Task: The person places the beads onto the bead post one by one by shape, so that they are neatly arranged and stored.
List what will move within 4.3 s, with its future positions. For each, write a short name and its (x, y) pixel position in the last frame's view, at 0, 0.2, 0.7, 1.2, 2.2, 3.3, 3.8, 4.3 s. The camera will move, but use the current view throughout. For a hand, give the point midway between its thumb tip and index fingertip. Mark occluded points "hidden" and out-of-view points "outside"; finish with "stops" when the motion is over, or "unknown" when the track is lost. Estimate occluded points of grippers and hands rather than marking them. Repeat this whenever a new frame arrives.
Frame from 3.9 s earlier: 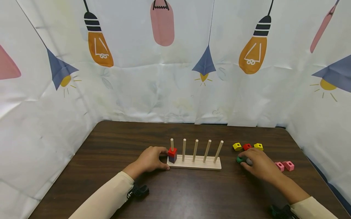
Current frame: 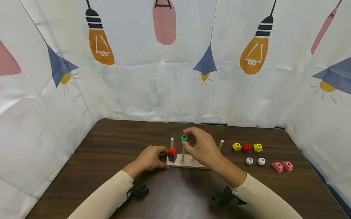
green round bead: (185, 139) (185, 142) (184, 148) (184, 153) (183, 158) stops
right hand: (177, 140) (178, 141) (183, 141) (181, 147) (180, 152) (196, 170) (221, 170) (243, 162)

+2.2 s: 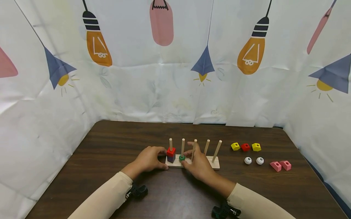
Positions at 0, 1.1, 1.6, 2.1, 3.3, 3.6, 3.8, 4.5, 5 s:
white round bead: (248, 161) (248, 161) (248, 161) (248, 161) (238, 156) (235, 153) (234, 149) (229, 137) (222, 134)
right hand: (179, 153) (195, 171) (220, 170) (242, 162) (236, 158) (233, 155) (230, 151) (225, 138) (218, 136)

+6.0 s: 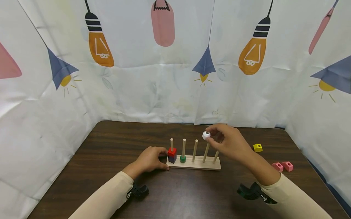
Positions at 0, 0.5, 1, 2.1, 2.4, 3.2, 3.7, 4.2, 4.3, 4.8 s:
white round bead: (206, 136) (198, 136) (190, 137) (184, 139) (184, 144) (183, 155) stops
right hand: (202, 138) (193, 139) (185, 139) (178, 141) (178, 144) (181, 147) (181, 151) (187, 162) (189, 164) (205, 171)

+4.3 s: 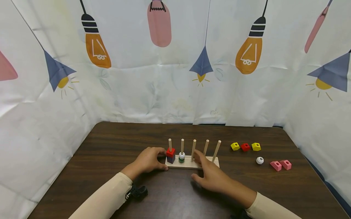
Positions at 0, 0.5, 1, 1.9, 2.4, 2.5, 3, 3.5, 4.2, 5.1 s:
white round bead: (260, 161) (260, 161) (260, 161) (260, 161) (251, 161) (249, 161) (238, 162) (229, 157) (229, 141) (218, 137)
right hand: (188, 164) (203, 171) (230, 164) (254, 163) (247, 164) (245, 164) (233, 165) (225, 160) (224, 143) (213, 140)

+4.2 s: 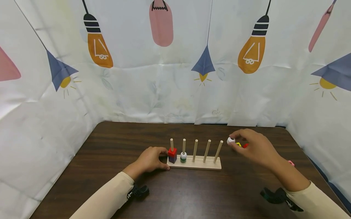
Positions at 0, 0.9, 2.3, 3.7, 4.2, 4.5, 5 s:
white round bead: (231, 141) (220, 137) (200, 138) (186, 137) (183, 138) (184, 140) (184, 147)
right hand: (227, 143) (215, 140) (195, 140) (179, 140) (176, 140) (176, 140) (181, 139)

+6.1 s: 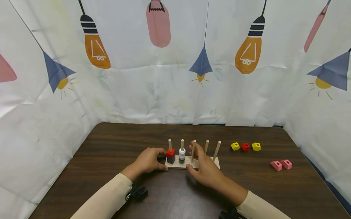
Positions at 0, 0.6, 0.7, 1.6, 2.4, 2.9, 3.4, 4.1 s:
yellow angular bead: (235, 146) (235, 146) (235, 146) (235, 146) (235, 146) (232, 145) (228, 139) (222, 134)
right hand: (184, 155) (196, 170) (199, 170) (223, 157) (232, 147) (229, 146) (225, 141) (220, 135)

